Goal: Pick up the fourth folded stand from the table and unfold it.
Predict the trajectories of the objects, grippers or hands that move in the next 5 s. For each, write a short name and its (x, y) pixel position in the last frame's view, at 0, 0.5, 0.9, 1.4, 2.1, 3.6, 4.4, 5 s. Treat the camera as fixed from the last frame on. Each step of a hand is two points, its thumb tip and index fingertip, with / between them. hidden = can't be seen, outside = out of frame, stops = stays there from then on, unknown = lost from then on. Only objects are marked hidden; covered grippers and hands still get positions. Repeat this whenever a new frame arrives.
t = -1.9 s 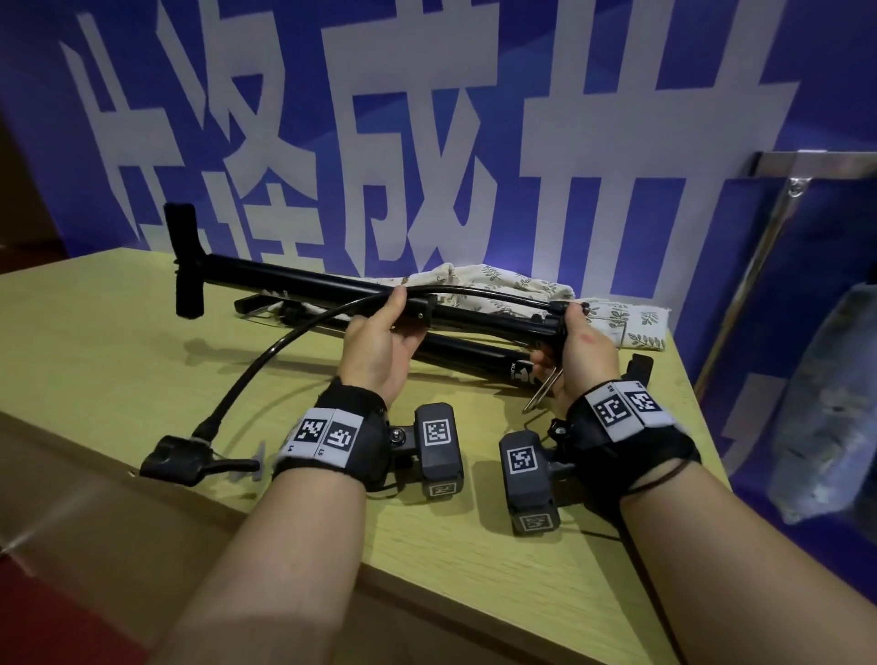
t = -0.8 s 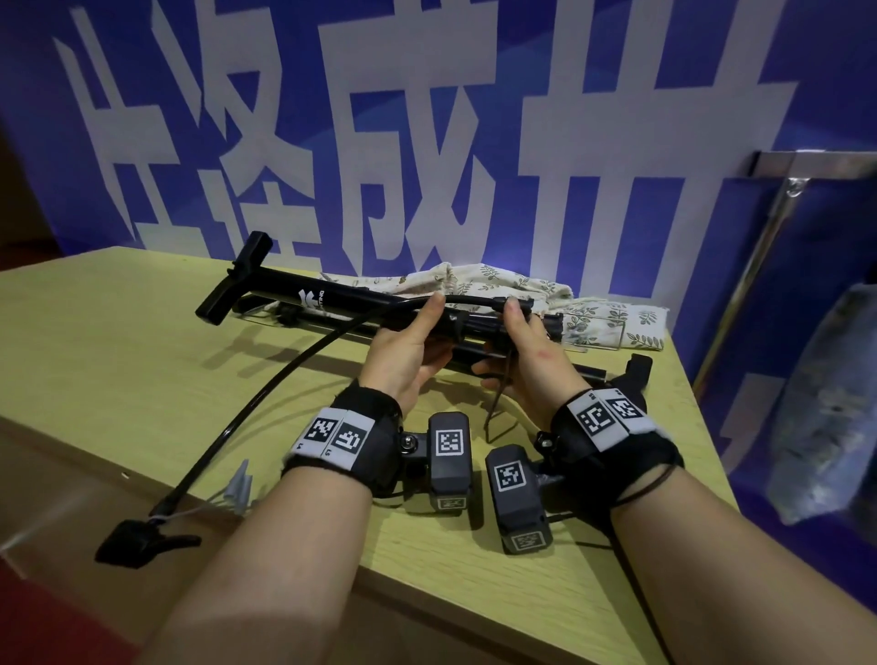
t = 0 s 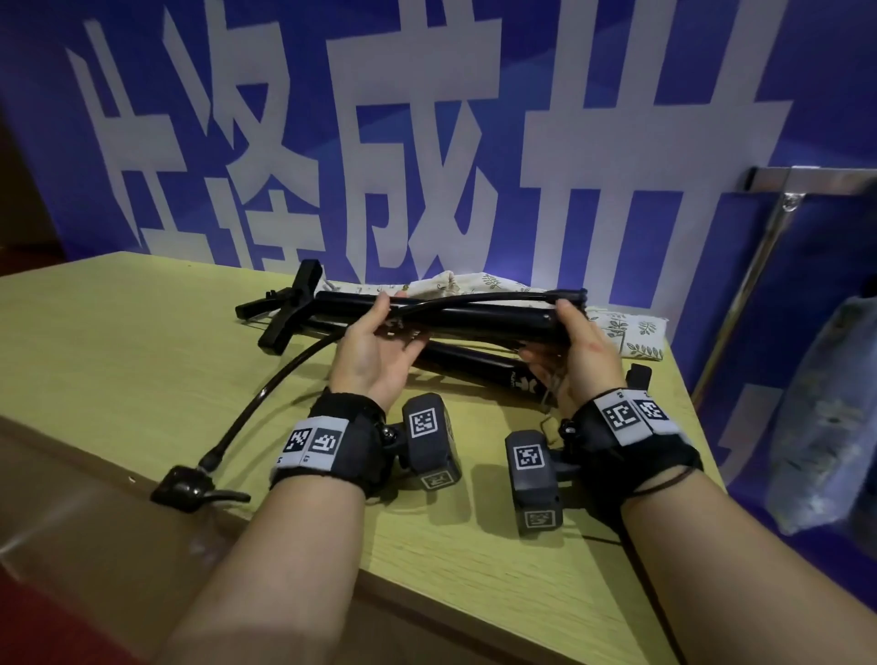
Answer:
black hand pump with hose: (436, 315) (416, 299) (506, 319) (562, 328) (576, 327) (581, 325) (589, 327) (625, 327)
left hand: (391, 300)/(408, 297) (387, 303)/(386, 298) (461, 317)/(466, 313) (458, 325)/(458, 334) (424, 315)/(425, 311) (416, 312)/(422, 308) (430, 322)/(425, 308) (485, 339)/(475, 359)
right hand: (557, 300)/(548, 310) (543, 301)/(537, 314) (526, 309)/(514, 312) (556, 316)/(560, 318) (587, 303)/(576, 315) (557, 305)/(569, 323) (527, 316)/(539, 327) (563, 312)/(586, 328)

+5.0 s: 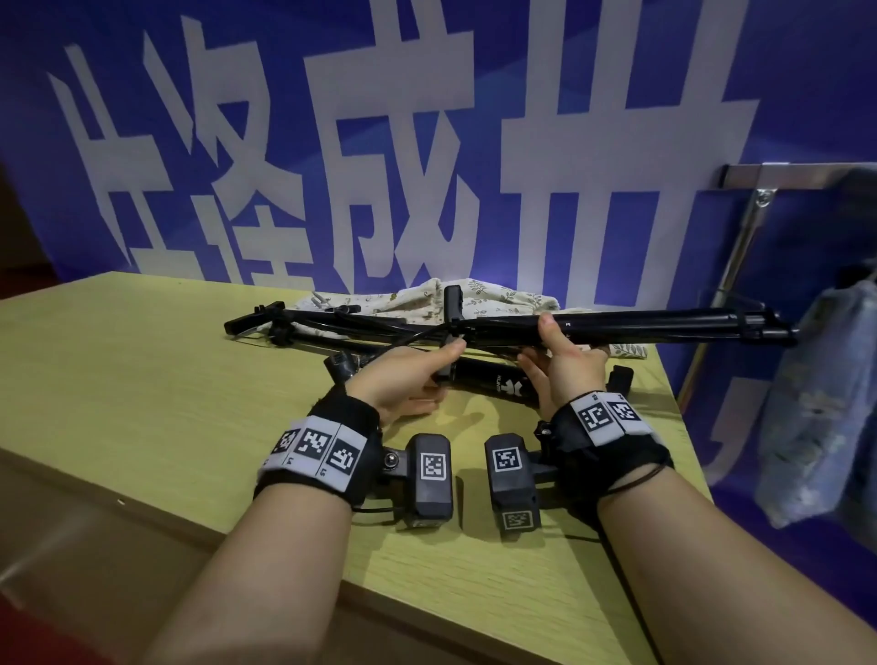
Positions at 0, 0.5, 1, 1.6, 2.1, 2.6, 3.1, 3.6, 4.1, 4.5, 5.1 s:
black hand pump with hose: (603, 328) (590, 307) (586, 289) (537, 272) (314, 252) (210, 347) (260, 360) (246, 374) (236, 371) (237, 365) (241, 365)
black hand pump with tied hose: (463, 372) (463, 372) (463, 372) (463, 372) (463, 372) (463, 372) (463, 372) (463, 372) (422, 324) (429, 326) (434, 330)
left hand: (466, 345)/(459, 366) (432, 311)/(395, 277) (458, 361)/(444, 312) (472, 378)/(466, 368) (354, 315)/(365, 329) (325, 351)/(323, 370) (462, 374)/(453, 362) (413, 379)/(414, 387) (383, 360)/(383, 376) (383, 356)/(384, 368) (402, 357)/(406, 357)
right hand: (542, 316)/(566, 330) (555, 301)/(549, 306) (554, 298)/(547, 293) (508, 301)/(501, 283) (474, 320)/(449, 343) (455, 359)/(449, 357) (464, 339)/(438, 370) (491, 365)/(503, 352) (494, 339)/(492, 332) (487, 344)/(487, 340) (490, 376)/(499, 365)

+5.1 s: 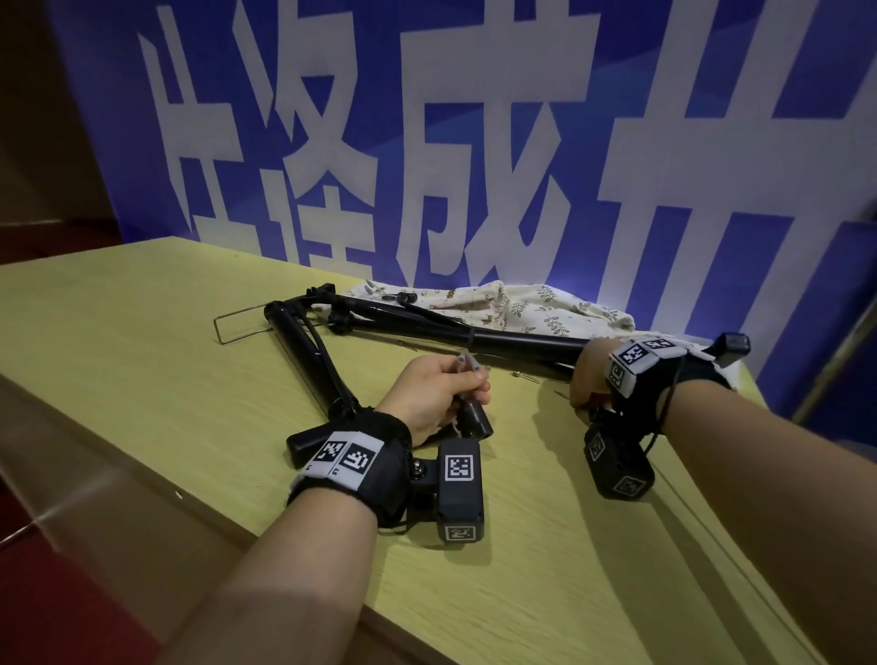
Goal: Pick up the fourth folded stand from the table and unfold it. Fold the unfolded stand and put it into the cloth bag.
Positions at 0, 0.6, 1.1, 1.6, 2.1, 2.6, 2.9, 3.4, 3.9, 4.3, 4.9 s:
black hand pump with hose: (314, 362) (317, 365) (328, 377) (329, 378) (330, 379) (329, 378) (328, 376) (327, 375) (333, 382) (384, 398) (517, 419)
small metal inflation needle: hidden (517, 375) (497, 411) (499, 406) (497, 410) (495, 416) (492, 420) (508, 400) (507, 368) hidden hidden
left hand: (483, 374)/(489, 375) (487, 365)/(493, 377) (491, 381)/(497, 384) (490, 385)/(497, 375) (493, 386)/(498, 373) (496, 391)/(502, 379) (499, 397)/(507, 386) (501, 405)/(509, 392) (497, 373)/(514, 361) (514, 318)/(511, 326) (699, 419)/(652, 401)
right hand: (573, 405)/(581, 392) (521, 396)/(509, 399) (499, 417)/(488, 420) (498, 419)/(488, 422) (496, 421)/(491, 424) (498, 418)/(491, 422) (497, 434)/(491, 403) (503, 429)/(515, 400) (482, 435)/(475, 424) (564, 364)/(554, 369) outside

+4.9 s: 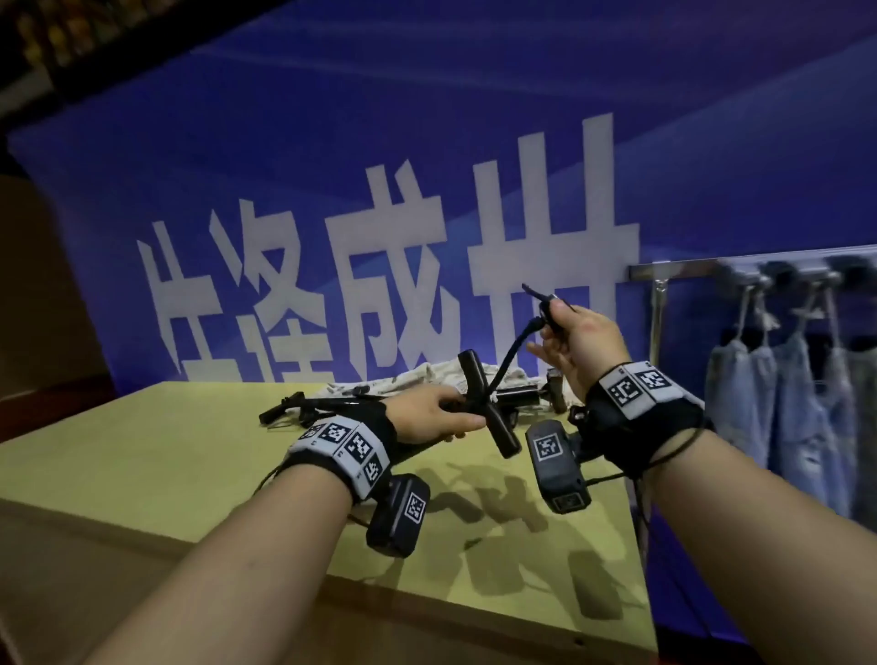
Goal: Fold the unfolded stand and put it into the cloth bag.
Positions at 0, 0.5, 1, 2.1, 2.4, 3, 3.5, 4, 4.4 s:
black hand pump with hose: (391, 436) (425, 363) (468, 321) (532, 339) (537, 341) (551, 346) (562, 345) (535, 323) (514, 333)
leaf-print cloth bag: (436, 377) (436, 377) (436, 377) (457, 381) (459, 382) (463, 381) (470, 378) (415, 342) (359, 377)
left hand: (485, 415)/(475, 414) (378, 258)/(389, 275) (371, 284)/(384, 299) (470, 369)/(463, 378) (469, 382)/(459, 392) (484, 374)/(487, 378) (460, 352)/(464, 352) (401, 271)/(393, 269) (309, 273)/(296, 278)
right hand: (549, 304)/(536, 315) (508, 320)/(499, 331) (480, 319)/(489, 341) (530, 329)/(533, 334) (533, 332)/(536, 337) (543, 333)/(545, 339) (554, 332)/(556, 339) (530, 306)/(533, 318) (502, 311)/(509, 324)

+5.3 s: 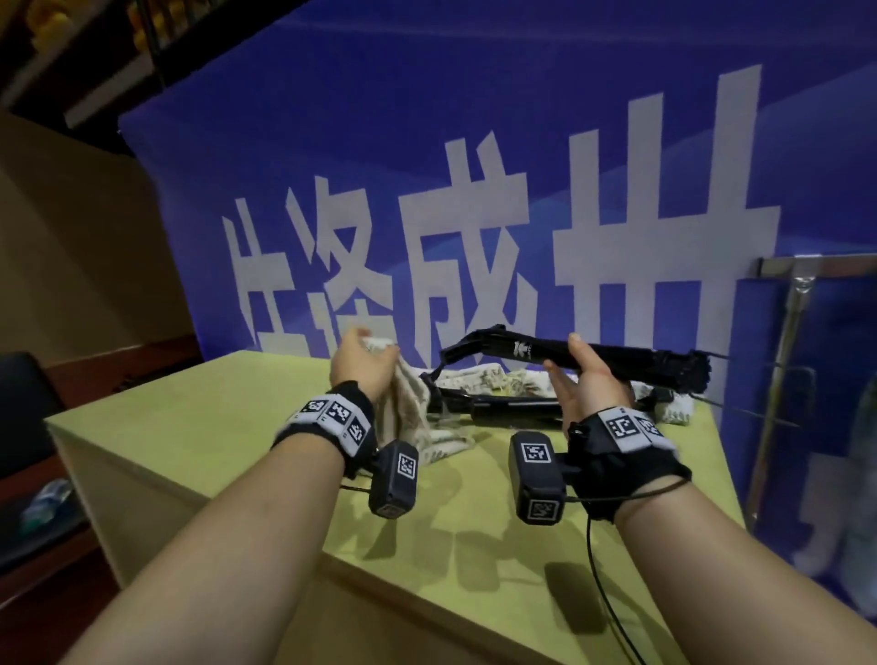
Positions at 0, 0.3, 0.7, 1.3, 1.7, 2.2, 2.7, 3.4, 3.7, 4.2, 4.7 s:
black hand pump with hose: (582, 357) (643, 395) (673, 416) (586, 389) (529, 368) (563, 361) (642, 365) (542, 405) (528, 445) (518, 472) (518, 472)
leaf-print cloth bag: (404, 404) (440, 453) (452, 467) (427, 477) (337, 415) (390, 416) (430, 418) (418, 409) (441, 415) (436, 420) (445, 425)
left hand: (396, 349)/(376, 343) (448, 433)/(428, 439) (442, 476)/(430, 465) (434, 498)/(423, 463) (299, 381)/(308, 401) (377, 414)/(364, 391) (412, 405)/(428, 399) (419, 409)/(414, 369) (439, 404)/(443, 375) (395, 379)/(405, 350) (400, 381)/(426, 377)
right hand: (567, 330)/(570, 347) (609, 347)/(600, 371) (633, 352)/(632, 372) (591, 332)/(596, 346) (563, 324)/(568, 337) (583, 326)/(580, 342) (630, 327)/(628, 343) (555, 373)/(551, 396) (519, 413)/(516, 445) (507, 439)/(507, 449) (550, 408)/(539, 404)

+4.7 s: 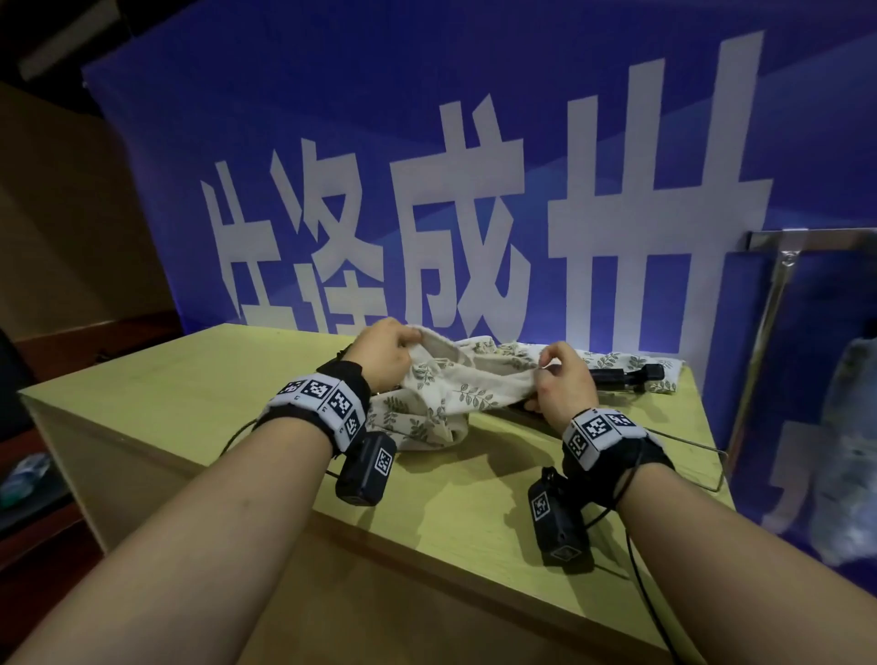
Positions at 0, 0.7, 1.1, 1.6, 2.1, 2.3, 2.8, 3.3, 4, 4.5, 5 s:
black hand pump with hose: (532, 417) (532, 417) (532, 417) (555, 402) (534, 395) (531, 393) (547, 359) (616, 344) (658, 326) (641, 330) (635, 347)
leaf-print cloth bag: (441, 388) (433, 373) (338, 344) (433, 421) (423, 428) (426, 426) (421, 428) (430, 429) (428, 419) (430, 424) (408, 413)
left hand: (396, 345)/(422, 342) (396, 366)/(401, 314) (323, 270)/(314, 278) (438, 350)/(436, 348) (427, 370)/(430, 372) (433, 370)/(435, 365) (423, 372)/(422, 352) (431, 416)/(428, 344) (426, 396)/(423, 348) (432, 393)/(410, 337) (412, 379)/(380, 342)
right hand: (545, 372)/(535, 368) (522, 370)/(500, 362) (433, 379)/(427, 362) (584, 389)/(568, 417) (573, 371)/(599, 385) (572, 384)/(586, 396) (559, 361)/(559, 365) (621, 341)/(611, 350) (687, 337)/(664, 344) (673, 338)/(652, 346) (661, 348)/(645, 355)

